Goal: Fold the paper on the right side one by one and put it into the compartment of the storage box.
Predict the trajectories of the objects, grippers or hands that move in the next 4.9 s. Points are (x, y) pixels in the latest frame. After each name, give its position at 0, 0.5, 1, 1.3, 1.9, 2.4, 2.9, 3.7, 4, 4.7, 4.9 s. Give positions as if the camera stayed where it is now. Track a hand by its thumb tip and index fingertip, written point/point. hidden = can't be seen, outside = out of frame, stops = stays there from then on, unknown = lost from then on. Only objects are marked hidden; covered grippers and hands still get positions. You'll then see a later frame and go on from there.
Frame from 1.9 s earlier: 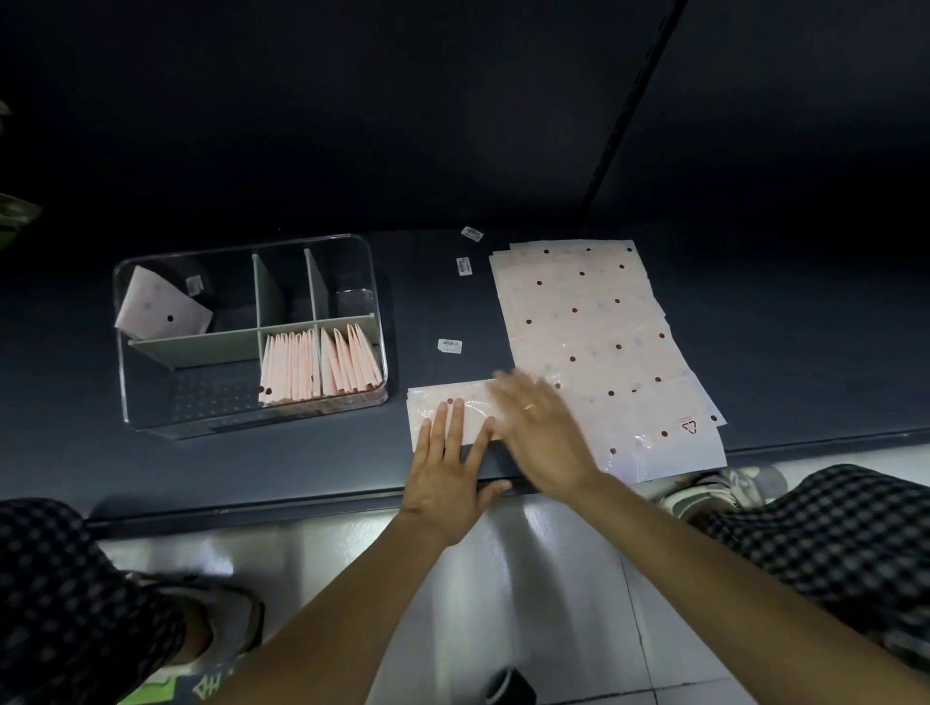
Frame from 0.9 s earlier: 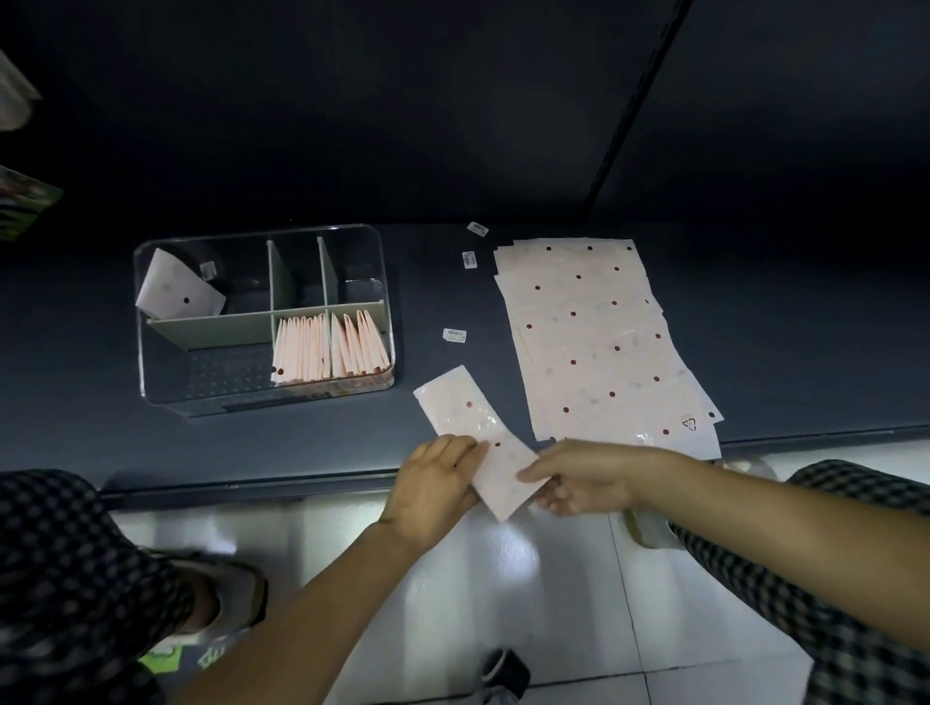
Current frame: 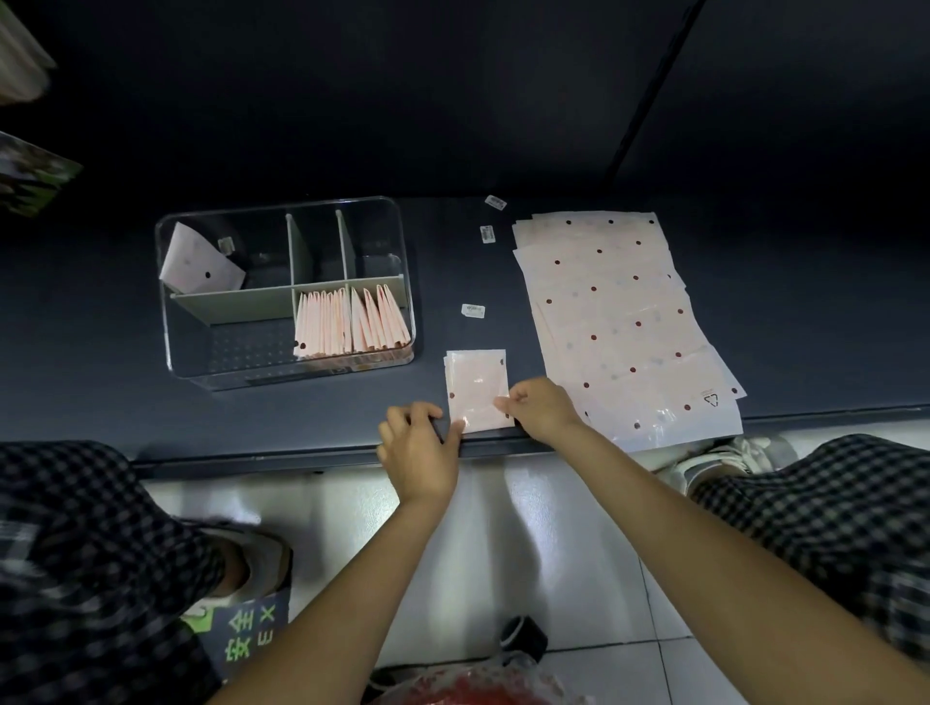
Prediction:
pink dotted plastic bag: (477, 390) (477, 389) (480, 398) (470, 430) (423, 379) (250, 221) (226, 248) (202, 253) stops
folded pink dotted bag: (198, 263) (198, 263) (198, 263) (198, 263) (198, 263) (198, 256) (182, 247) (166, 239) (171, 257) stops
left hand: (455, 419)/(439, 416) (501, 483)/(483, 413) (495, 483)/(485, 419) (433, 445)/(406, 442) (391, 359)/(391, 360) (156, 259)/(163, 247) (155, 272)/(178, 264) (160, 263)/(162, 244) (352, 321)/(357, 309) (441, 460)/(449, 398) (441, 462)/(449, 399)
right hand: (497, 399)/(523, 414) (506, 363)/(504, 372) (461, 356)/(458, 336) (484, 405)/(497, 403) (422, 377)/(430, 341) (233, 212)/(253, 216) (201, 248)/(227, 245) (267, 267)/(268, 267) (566, 358)/(574, 331) (596, 433)/(607, 396) (609, 415)/(612, 408)

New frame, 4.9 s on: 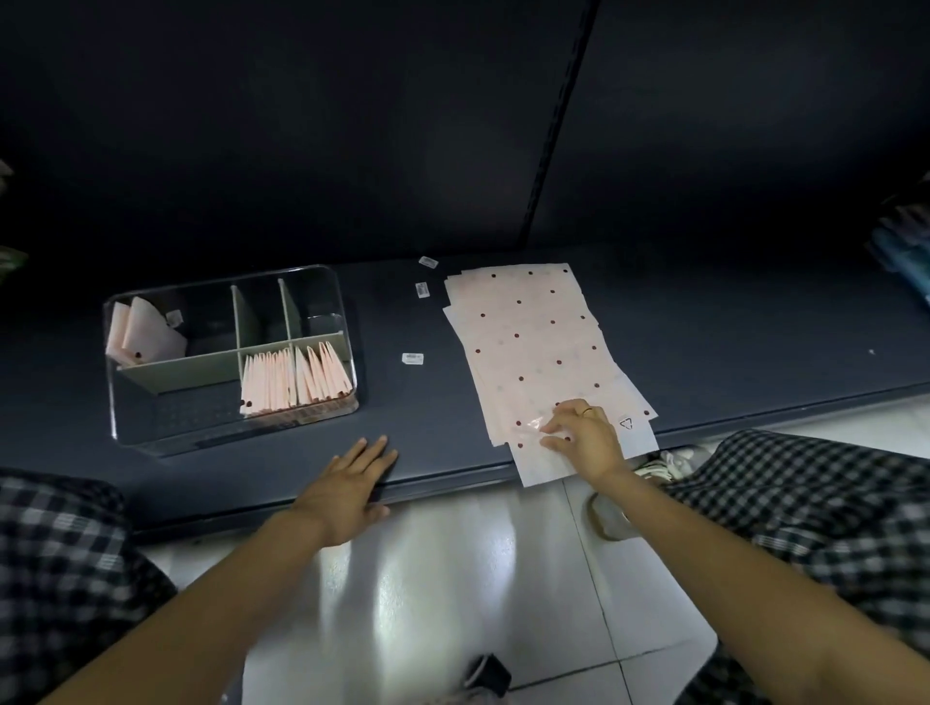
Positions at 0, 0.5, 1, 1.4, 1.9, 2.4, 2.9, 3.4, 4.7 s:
pink dotted plastic bag: (564, 403) (496, 410) (447, 431) (439, 430) (449, 426) (449, 424) (448, 424) (455, 425) (440, 430)
left hand: (390, 503)/(395, 442) (450, 502)/(470, 433) (406, 461)/(426, 460) (387, 432)/(399, 443) (430, 480)/(428, 445) (435, 512)/(444, 457) (434, 506)/(442, 452) (400, 446)/(400, 446) (455, 508)/(441, 445)
right hand: (542, 442)/(544, 435) (478, 443)/(475, 448) (511, 443)/(482, 425) (504, 416)/(490, 415) (504, 392)/(518, 417) (504, 404)/(527, 416) (519, 469)/(513, 464) (505, 450)/(502, 434) (440, 448)/(434, 411)

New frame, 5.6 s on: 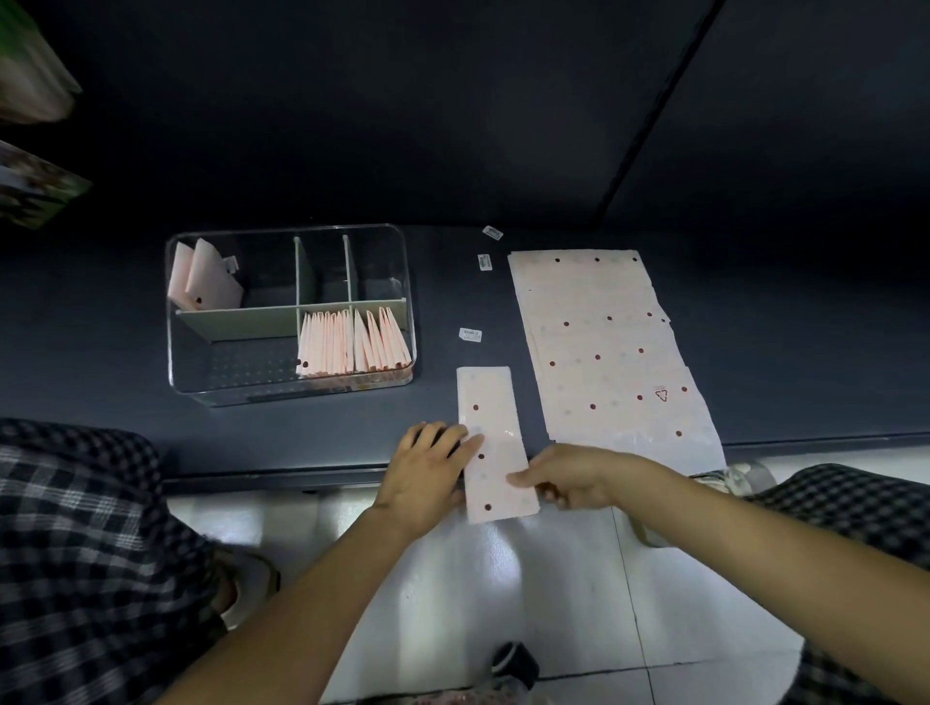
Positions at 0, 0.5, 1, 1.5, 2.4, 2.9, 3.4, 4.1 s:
pink dotted plastic bag: (212, 278) (212, 278) (212, 278) (212, 278) (212, 278) (212, 278) (208, 270) (193, 256)
pink dotted plastic bag: (493, 443) (489, 416) (493, 408) (493, 409) (459, 415) (315, 322) (224, 253) (205, 260)
folded pink dotted bag: (180, 275) (180, 275) (180, 275) (180, 275) (180, 275) (180, 275) (171, 258) (168, 257)
left hand: (470, 475)/(479, 430) (469, 445)/(469, 438) (485, 456)/(480, 430) (498, 506)/(502, 436) (440, 433)/(432, 421) (316, 297)/(311, 297) (181, 284)/(186, 272) (188, 282)/(199, 272)
right hand: (506, 484)/(516, 491) (510, 457)/(498, 444) (506, 430)/(522, 438) (475, 413)/(460, 405) (486, 394)/(497, 387) (335, 307)/(338, 303) (235, 254)/(247, 249) (211, 277)/(227, 279)

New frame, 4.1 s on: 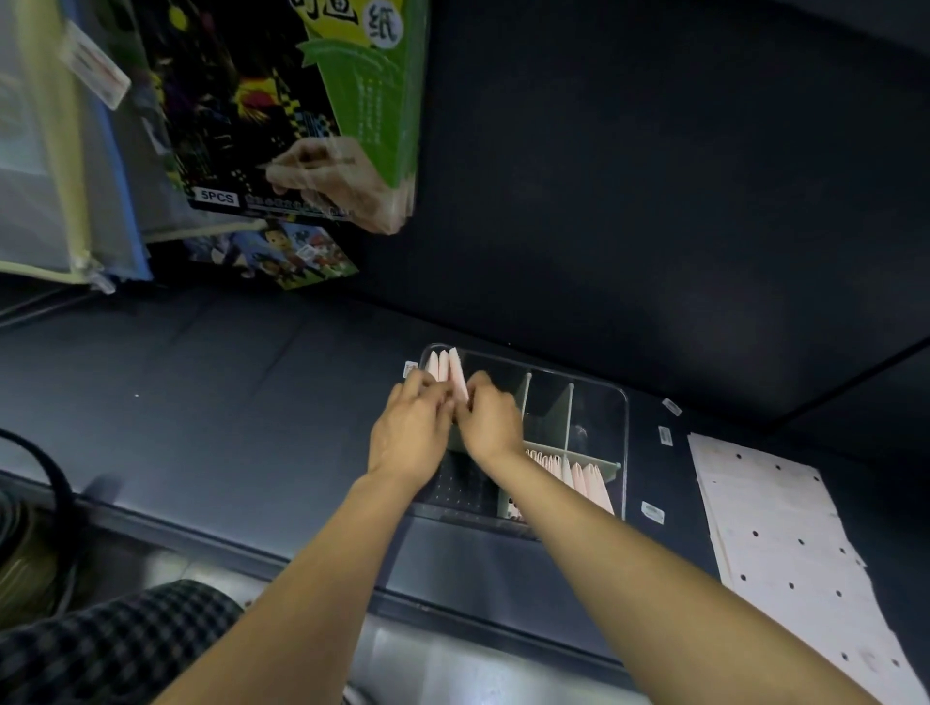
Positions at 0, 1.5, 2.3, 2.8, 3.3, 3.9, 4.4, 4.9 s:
pink dotted plastic bag: (443, 366) (452, 387) stops
pink dotted plastic bag: (458, 375) (478, 395) stops
pink dotted plastic bag: (814, 632) (827, 652) (765, 631) (714, 613) (707, 603) (703, 600) (689, 596) (704, 597)
left hand: (449, 396)/(451, 385) (634, 684)/(645, 611) (699, 616)/(683, 625) (656, 569)/(661, 581) (661, 543)/(670, 557) (674, 598)/(663, 555) outside/(699, 632) outside/(699, 632)
right hand: (458, 392)/(466, 396) outside/(790, 704) (844, 624)/(791, 640) (756, 596)/(753, 588) (722, 555)/(712, 554) (699, 530)/(705, 541) (708, 524)/(703, 513) outside

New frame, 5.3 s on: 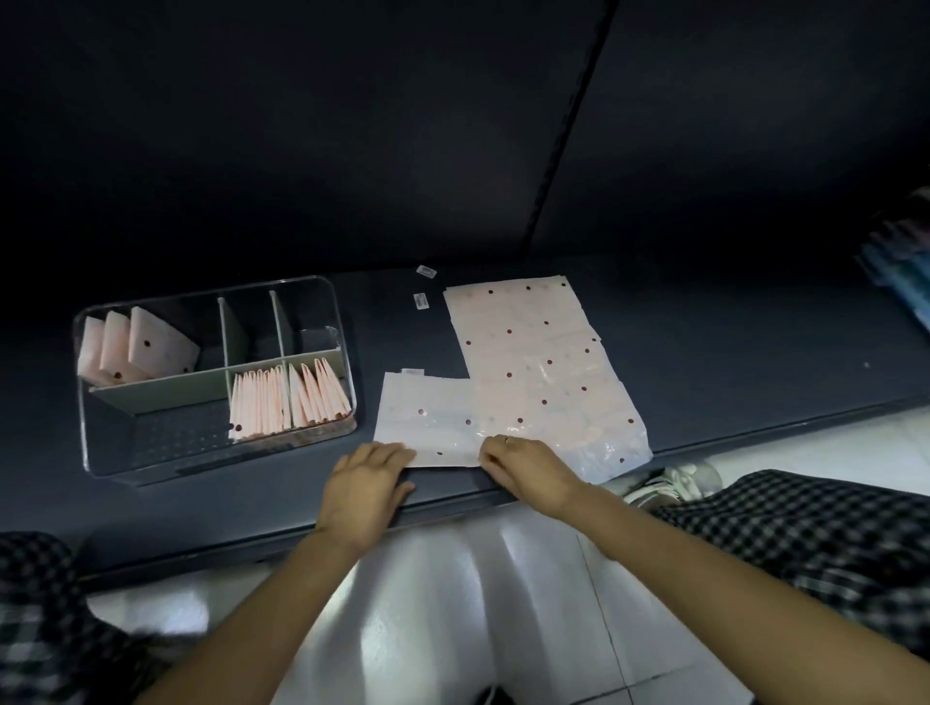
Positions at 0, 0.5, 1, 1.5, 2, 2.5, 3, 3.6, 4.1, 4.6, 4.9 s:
pink dotted plastic bag: (459, 422) (459, 436) (451, 435) (450, 436) (451, 437) (434, 455) (437, 473) (431, 454) (430, 452) (432, 461) (431, 464)
left hand: (415, 475)/(416, 443) (393, 454)/(397, 455) (452, 474)/(439, 423) (442, 497)/(427, 439) (445, 497)/(437, 439) (434, 524)/(422, 483) (405, 507)/(423, 472) (401, 483)/(396, 485) (445, 525)/(429, 460) (449, 551)/(450, 479) (436, 540)/(439, 490)
right hand: (493, 460)/(496, 465) (519, 465)/(516, 445) (510, 418)/(522, 436) (421, 456)/(413, 421) (516, 412)/(528, 388) (469, 464)/(468, 453) (476, 525)/(477, 472) (442, 458)/(464, 476) (448, 449)/(462, 471) (405, 435)/(391, 437) (408, 437)/(390, 414)

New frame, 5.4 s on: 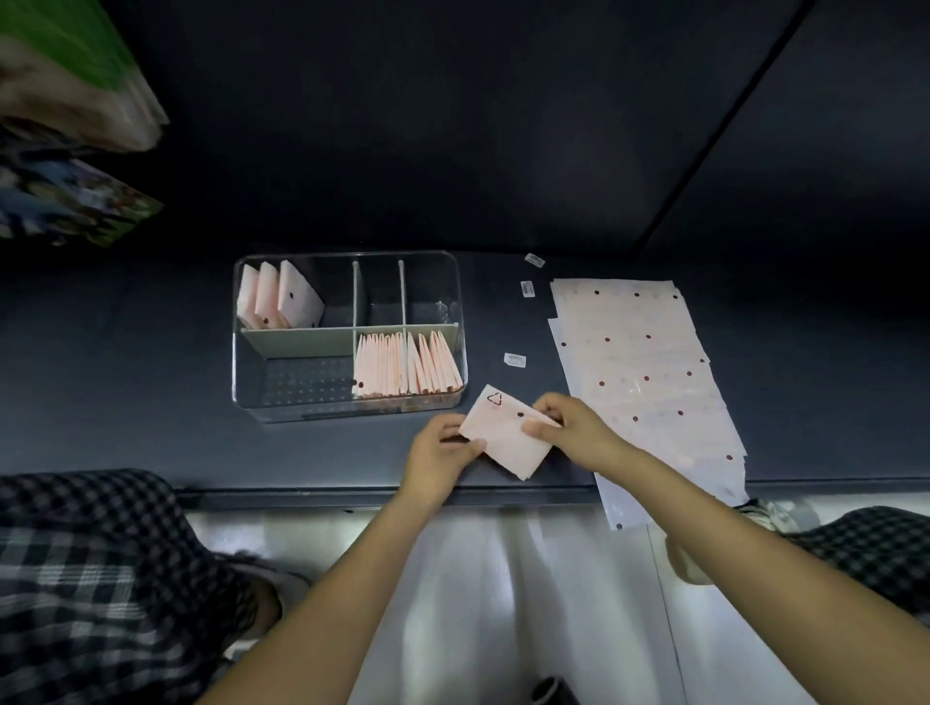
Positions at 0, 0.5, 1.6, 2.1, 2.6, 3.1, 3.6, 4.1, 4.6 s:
pink dotted plastic bag: (267, 295) (267, 295) (264, 276) (287, 299) stops
pink dotted plastic bag: (298, 297) (298, 297) (281, 278) (305, 301) stops
pink dotted plastic bag: (510, 432) (404, 356) (324, 299) stops
pink dotted plastic bag: (651, 416) (651, 416) (651, 416) (646, 423) (626, 426) (575, 427) (569, 414) (560, 421) (563, 418)
left hand: (482, 445)/(469, 422) (398, 316)/(404, 310) (284, 310)/(289, 305) (483, 468)/(489, 455) (502, 483)/(513, 437) (542, 431)/(524, 448) (516, 397)/(504, 394) (556, 531)/(546, 464) (562, 533)/(560, 453)
right hand: (523, 424)/(533, 424) (414, 341)/(427, 346) (344, 282)/(341, 296) (619, 500)/(628, 458) (615, 480)/(616, 478) (610, 416)/(590, 438) (635, 399)/(642, 413) (624, 393)/(628, 413) (613, 385)/(613, 390)

